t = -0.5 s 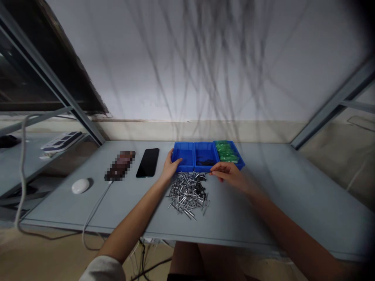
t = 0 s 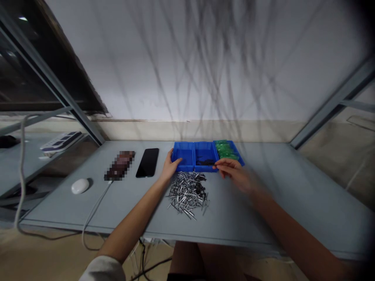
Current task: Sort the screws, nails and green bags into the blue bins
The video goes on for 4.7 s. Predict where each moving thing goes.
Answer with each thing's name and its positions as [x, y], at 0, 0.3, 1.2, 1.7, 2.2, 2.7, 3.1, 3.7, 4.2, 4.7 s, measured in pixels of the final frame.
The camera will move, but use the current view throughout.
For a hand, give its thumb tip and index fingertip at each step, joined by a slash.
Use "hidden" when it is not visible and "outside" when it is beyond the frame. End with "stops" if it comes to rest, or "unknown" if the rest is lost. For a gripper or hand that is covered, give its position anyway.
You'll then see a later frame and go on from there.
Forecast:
small black screw: hidden hidden hidden [205, 179] [209, 180] [209, 181] [206, 181] [213, 168] [213, 163] [211, 164]
left hand: [181, 158]/[175, 148] [181, 158]/[174, 148] [181, 158]/[175, 148] [181, 158]/[174, 148] [181, 158]/[174, 148] [179, 155]/[171, 147] [136, 155]/[126, 145] [122, 177]/[120, 173] stops
right hand: [216, 166]/[215, 165] [215, 165]/[214, 165] [208, 181]/[206, 181] [207, 181]/[207, 182] [209, 180]/[211, 182] [213, 183]/[212, 184] [206, 184]/[208, 185] [214, 169]/[213, 169] [216, 164]/[212, 162] [215, 165]/[211, 163]

